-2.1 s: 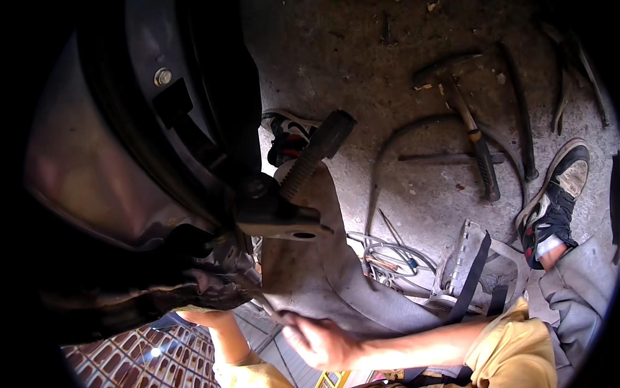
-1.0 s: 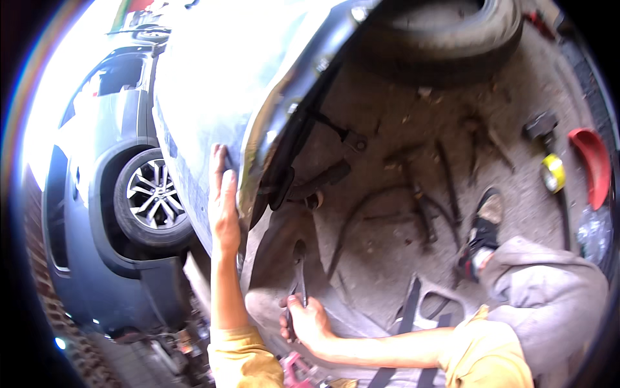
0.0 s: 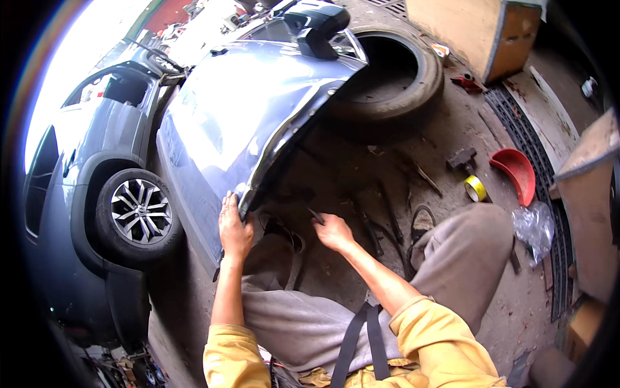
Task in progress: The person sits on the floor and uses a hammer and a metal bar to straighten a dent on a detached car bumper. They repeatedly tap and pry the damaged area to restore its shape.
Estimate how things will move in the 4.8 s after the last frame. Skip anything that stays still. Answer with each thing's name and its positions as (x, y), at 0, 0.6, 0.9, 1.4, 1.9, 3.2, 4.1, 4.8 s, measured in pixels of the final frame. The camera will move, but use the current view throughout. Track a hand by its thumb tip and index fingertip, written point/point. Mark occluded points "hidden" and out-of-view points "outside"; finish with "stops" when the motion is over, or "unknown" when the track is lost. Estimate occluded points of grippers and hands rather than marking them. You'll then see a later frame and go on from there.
metal pliers: (316, 216) (331, 199) (300, 188) (367, 250) (360, 270) stops
pick hammer with grey and orange handle: (363, 219) (363, 219) (363, 219) (363, 219) (363, 219) (363, 219) (363, 219) (375, 225)
left hand: (247, 214)/(232, 195) (248, 216)/(238, 189) (256, 210)/(242, 186) (268, 198)/(250, 179) (263, 195)/(245, 185) (244, 192)/(240, 189) (244, 196)/(241, 188) (251, 204)/(242, 192)
right hand: (312, 220)/(314, 221) (313, 199)/(321, 208) (285, 193)/(297, 196) (359, 258)/(368, 249) (277, 167)/(269, 171) (272, 169)/(270, 177) (270, 174)/(268, 179) (385, 255)/(390, 254)

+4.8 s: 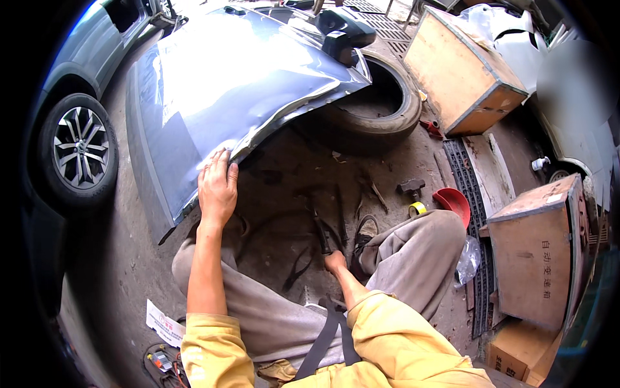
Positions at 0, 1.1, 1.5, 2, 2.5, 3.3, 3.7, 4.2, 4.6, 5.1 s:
pick hammer with grey and orange handle: (319, 225) (318, 216) (308, 180) (338, 178) (324, 160) (293, 145) (295, 145) (303, 152) stops
left hand: (234, 164)/(226, 150) (231, 177)/(223, 156) (218, 176)/(211, 157) (216, 132)/(215, 128) (216, 138)/(212, 127) (222, 142)/(216, 132) (221, 143)/(218, 132) (220, 146)/(217, 135) (219, 148)/(218, 136) (214, 146)/(215, 135)
right hand: (325, 256)/(328, 256) (323, 239)/(329, 234) (271, 204)/(270, 216) (267, 184)/(258, 202) (267, 182)/(259, 200) (258, 175)/(260, 187) (267, 174)/(269, 188) (264, 179)/(261, 191) (258, 176)/(255, 190) (246, 178)/(245, 195)

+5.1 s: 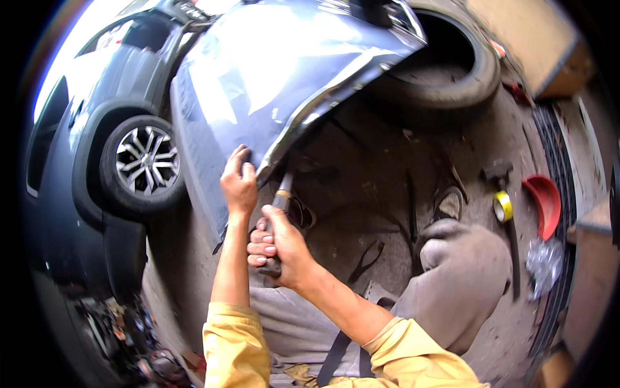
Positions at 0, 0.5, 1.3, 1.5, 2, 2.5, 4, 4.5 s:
pick hammer with grey and orange handle: (283, 196) (308, 201) (285, 197) (294, 195) (314, 199) (299, 195) (315, 169) (315, 168)
left hand: (245, 164)/(246, 150) (241, 157)/(244, 147) (227, 165)/(229, 157) (236, 163)/(238, 157) (258, 175)/(257, 162) (263, 173)/(260, 162) (262, 176)/(261, 152) (261, 176)/(260, 152)
right hand: (266, 205)/(264, 226) (282, 212)/(272, 239) (271, 208)/(268, 241) (278, 206)/(273, 237) (302, 209)/(303, 232) (288, 216)/(298, 229) (346, 185)/(353, 178) (342, 184)/(347, 175)

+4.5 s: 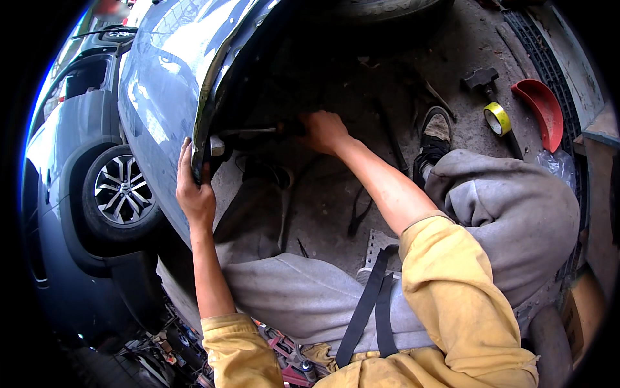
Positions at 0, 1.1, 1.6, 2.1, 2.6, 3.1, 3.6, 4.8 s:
pick hammer with grey and orange handle: (263, 131) (261, 140) (277, 140) (252, 178) (251, 171) (256, 166) (300, 165) (176, 183)
left hand: (202, 164)/(190, 140) (202, 167)/(191, 144) (202, 163)/(192, 155) (204, 165)/(194, 151) (212, 176)/(191, 161) (211, 195)/(196, 188) (232, 185)/(230, 180) (194, 218)/(213, 207)
right hand: (298, 136)/(302, 125) (297, 145)/(303, 133) (284, 173)/(292, 160) (238, 185)/(248, 198) (248, 181)/(260, 194) (260, 169)/(266, 184) (292, 183)/(298, 191) (200, 214)/(215, 202)

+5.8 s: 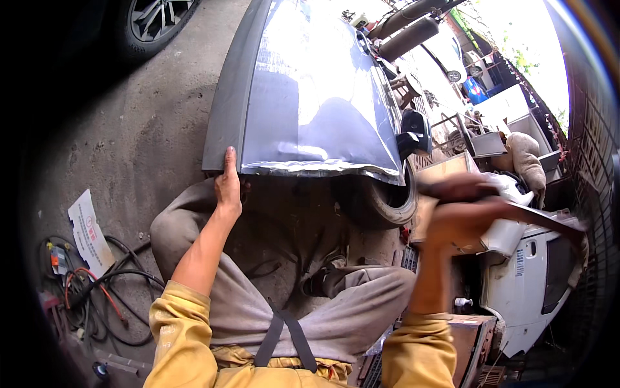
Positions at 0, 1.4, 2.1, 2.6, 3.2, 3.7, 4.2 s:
pick hammer with grey and orange handle: (523, 215) (531, 139) (594, 190) (591, 175) (576, 127) (387, 154) (349, 179)
dented blue-grey car door: (305, 97) (299, 91) (300, 88) (303, 88) (291, 87) (300, 90) (305, 101)
left hand: (229, 148)/(245, 163) (227, 146)/(232, 164) (228, 141)/(234, 149) (234, 142)/(244, 157) (222, 145)/(231, 167) (227, 149)/(236, 161) (227, 148)/(236, 159)
right hand: (480, 184)/(461, 169) (521, 140)/(492, 157) unknown

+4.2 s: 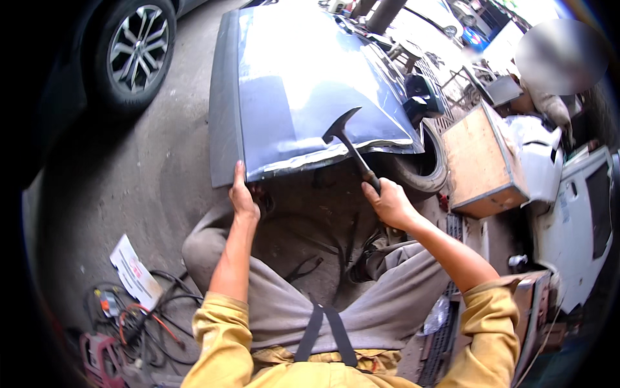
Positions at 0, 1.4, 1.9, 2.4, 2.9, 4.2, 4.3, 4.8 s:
pick hammer with grey and orange handle: (358, 160) (559, 48) (429, 55) (383, 143) (358, 190) (378, 182) (385, 186) (357, 257)
dented blue-grey car door: (305, 97) (285, 87) (281, 93) (273, 92) (282, 98) (287, 94) (295, 86) (325, 99)
left hand: (238, 162)/(249, 169) (213, 167)/(223, 164) (217, 167)/(230, 170) (221, 165)/(236, 173) (227, 166)/(239, 169) (217, 171)/(228, 177) (218, 167)/(228, 173) (260, 172)/(268, 177)

